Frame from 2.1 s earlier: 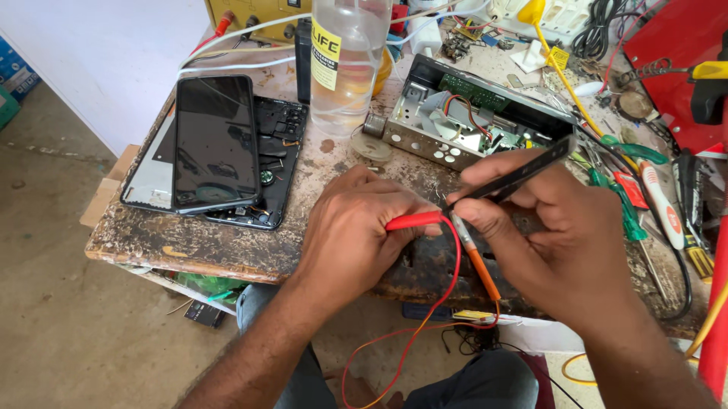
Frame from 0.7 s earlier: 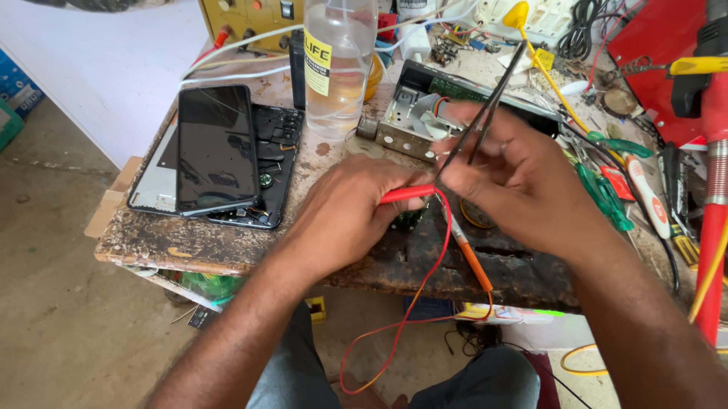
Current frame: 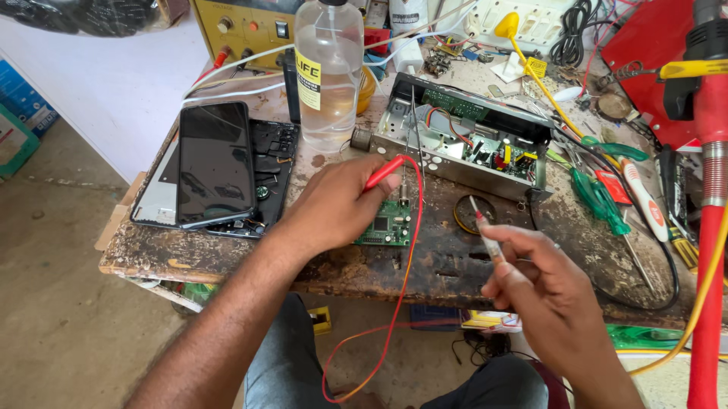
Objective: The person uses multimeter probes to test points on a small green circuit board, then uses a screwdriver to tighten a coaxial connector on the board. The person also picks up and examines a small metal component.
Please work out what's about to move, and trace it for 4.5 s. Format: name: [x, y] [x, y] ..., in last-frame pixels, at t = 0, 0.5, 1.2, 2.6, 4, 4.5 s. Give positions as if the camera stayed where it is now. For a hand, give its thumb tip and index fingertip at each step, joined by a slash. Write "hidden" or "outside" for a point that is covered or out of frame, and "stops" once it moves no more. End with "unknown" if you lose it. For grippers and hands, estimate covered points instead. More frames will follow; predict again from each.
red test probe: [384, 173] [387, 167] [368, 136] [354, 121] stops
orange test probe with indicator light: [491, 244] [503, 232] [538, 259] [447, 238] [436, 234] [435, 236]
long black metal tweezers: [414, 136] [427, 156] [421, 129] stops
small green circuit board: [386, 225] [391, 242] [381, 225] stops
left hand: [397, 179]/[384, 182] [395, 177]/[389, 173] [400, 135]/[396, 141] [379, 131]/[381, 137] [372, 134]/[375, 136] [373, 134]/[375, 134]
right hand: [499, 266]/[486, 237] [513, 249]/[496, 226] [526, 248]/[546, 225] [406, 187]/[413, 178] [393, 184]/[404, 177] [394, 186]/[405, 180]

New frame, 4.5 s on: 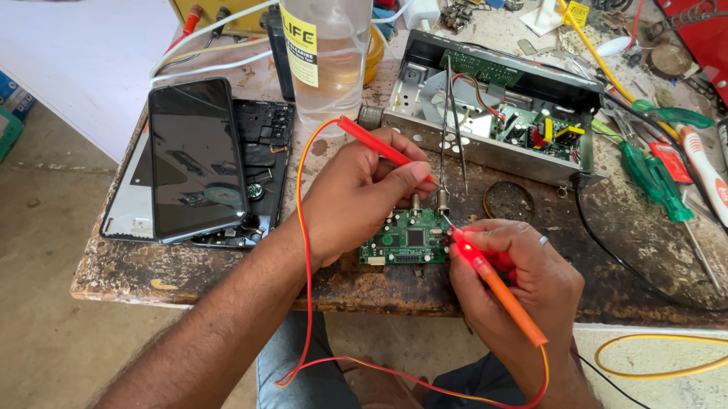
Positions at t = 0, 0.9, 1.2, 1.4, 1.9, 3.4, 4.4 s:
red test probe: [383, 148] [382, 147] [386, 149] [386, 150] [386, 151] [396, 164] [394, 161]
orange test probe with indicator light: [498, 287] [495, 282] [496, 282] [495, 285] [496, 284] [530, 275] [517, 272]
left hand: [422, 168]/[423, 165] [427, 173]/[421, 160] [429, 172]/[423, 163] [430, 174]/[424, 164] [428, 175]/[422, 165] [439, 187]/[431, 175] [432, 185]/[425, 174]
right hand: [457, 248]/[476, 242] [454, 243]/[467, 232] [454, 245]/[469, 235] [454, 246]/[471, 238] [452, 244]/[468, 234] [476, 253]/[479, 238] [467, 249]/[472, 234]

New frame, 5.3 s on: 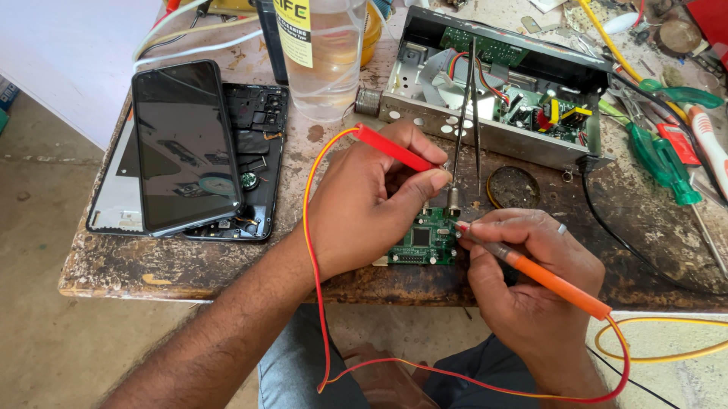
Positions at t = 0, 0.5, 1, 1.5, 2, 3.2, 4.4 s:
red test probe: [400, 152] [398, 154] [396, 157] [394, 157] [366, 150] hidden hidden
orange test probe with indicator light: [532, 270] [530, 272] [530, 273] [523, 270] [561, 286] hidden hidden
long black metal tweezers: [469, 107] [469, 107] [469, 107] [469, 107] hidden [203, 257] [210, 172]
small green circuit board: [417, 237] [417, 237] [417, 237] [417, 237] [417, 237] outside outside
left hand: [444, 177]/[435, 165] [441, 182]/[432, 169] [440, 184]/[430, 172] [436, 184]/[429, 170] [423, 176]/[418, 163] unknown
right hand: [477, 244]/[480, 230] [474, 246]/[477, 232] [471, 247]/[475, 234] [467, 243]/[471, 230] [511, 243]/[517, 222] unknown

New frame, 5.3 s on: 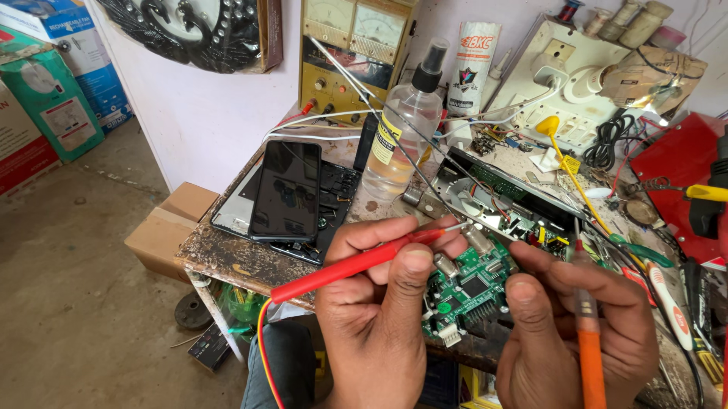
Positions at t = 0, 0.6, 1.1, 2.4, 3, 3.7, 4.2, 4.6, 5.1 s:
red test probe: [362, 261] [357, 260] [356, 261] [350, 255] [348, 257] [347, 257] [345, 257] [342, 261] [343, 263]
orange test probe with indicator light: [589, 335] [717, 313] [657, 285] [649, 299] [655, 294] [651, 294] [652, 296] [648, 295] [644, 292]
long black metal tweezers: [392, 125] [392, 106] [407, 98] [419, 103] stops
small green circuit board: [468, 289] [474, 285] [466, 290] [458, 297] [454, 290] [453, 290] [452, 291] stops
left hand: [421, 249]/[410, 226] [428, 247]/[409, 218] [437, 246]/[416, 218] [432, 242]/[412, 211] [433, 244]/[412, 211] [433, 244]/[411, 211] [431, 245]/[410, 212] [431, 249]/[408, 212] [428, 251]/[405, 215]
right hand: [522, 278]/[560, 278] [687, 312]/[685, 261] [601, 273]/[644, 257] [580, 266]/[626, 260] [585, 263]/[632, 251] [575, 260]/[623, 254] [580, 270]/[629, 254] [578, 268]/[616, 260] [584, 262]/[616, 260]

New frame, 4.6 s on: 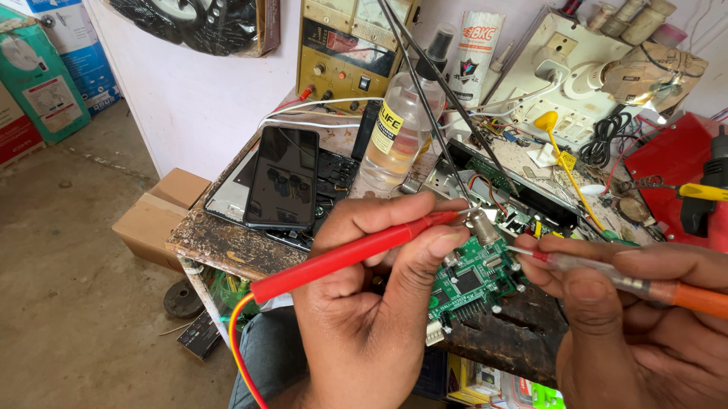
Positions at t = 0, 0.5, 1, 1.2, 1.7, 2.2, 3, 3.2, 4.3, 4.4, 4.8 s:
red test probe: [357, 251] [358, 253] [359, 254] [363, 258] [365, 263] [353, 258] [339, 242] [339, 242] [425, 208] [434, 206] [445, 203]
orange test probe with indicator light: [660, 291] [656, 288] [655, 287] [649, 284] [649, 285] [644, 286] [630, 262] [629, 262] outside outside outside
long black metal tweezers: [435, 91] [438, 94] [439, 94] [448, 97] [450, 99] [438, 94] [422, 76] [422, 76] [529, 48] [542, 44] [552, 45]
small green circuit board: [466, 282] [464, 279] [465, 279] [466, 278] [466, 279] [456, 281] [446, 261] [446, 261] [530, 249] [541, 250] [548, 245]
left hand: [448, 241]/[425, 203] [444, 243]/[421, 206] [446, 242]/[424, 206] [448, 248]/[425, 214] [453, 247]/[430, 210] [442, 248]/[422, 210] [428, 227]/[405, 195] [429, 228]/[406, 196] [513, 203]/[493, 171] [522, 204]/[504, 169] [531, 200]/[511, 169]
right hand: [592, 263]/[628, 256] [598, 257]/[628, 256] [596, 262]/[620, 258] [591, 258]/[620, 256] [591, 255]/[620, 253] [587, 261]/[617, 258] [574, 242]/[610, 231] [571, 240]/[607, 228] [647, 226]/[674, 239] [659, 225]/[684, 243] [657, 222]/[682, 236]

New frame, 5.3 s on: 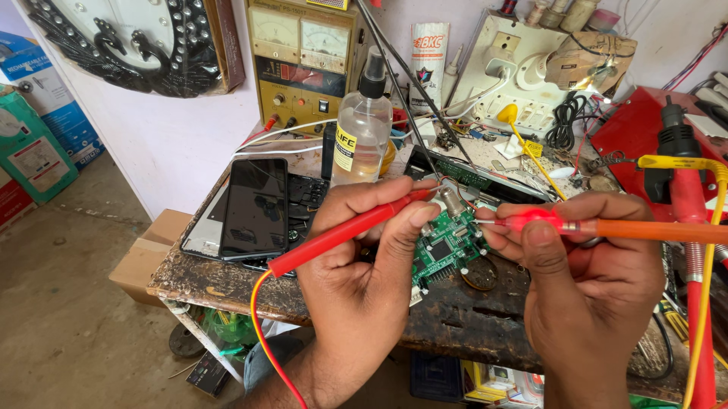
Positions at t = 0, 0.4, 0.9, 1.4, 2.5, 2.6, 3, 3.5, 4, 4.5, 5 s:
red test probe: [350, 228] [350, 232] [344, 239] [346, 242] [354, 245] [354, 245] [356, 245] [357, 246] [376, 229] [488, 269] [598, 270]
orange test probe with indicator light: [605, 228] [608, 233] [611, 237] [616, 239] [621, 258] [621, 258] [644, 249] [633, 248] [653, 239] [551, 322] [623, 254]
long black metal tweezers: [409, 85] [409, 86] [404, 85] [405, 84] [410, 88] [410, 88] [417, 88] [414, 91] [445, 123] [550, 175] [581, 218]
small green circuit board: [440, 250] [441, 253] [439, 259] [441, 261] [449, 269] [449, 269] [454, 270] [453, 268] [456, 278] [488, 286] [513, 293]
left hand: [421, 215]/[403, 188] [420, 220]/[402, 193] [419, 223]/[400, 194] [421, 226]/[401, 197] [429, 229]/[408, 202] [426, 230]/[406, 203] [431, 230]/[411, 201] [431, 231]/[410, 204] [443, 229]/[433, 204] [489, 275]/[503, 231] [532, 314]/[529, 254]
right hand: [536, 220]/[564, 228] [538, 223]/[563, 229] [541, 221]/[563, 228] [539, 224]/[573, 234] [526, 241]/[567, 244] [528, 243]/[569, 246] [572, 233]/[598, 225] [555, 233]/[574, 235] [618, 227]/[606, 225] [507, 278]/[525, 251] [542, 256]/[539, 246]

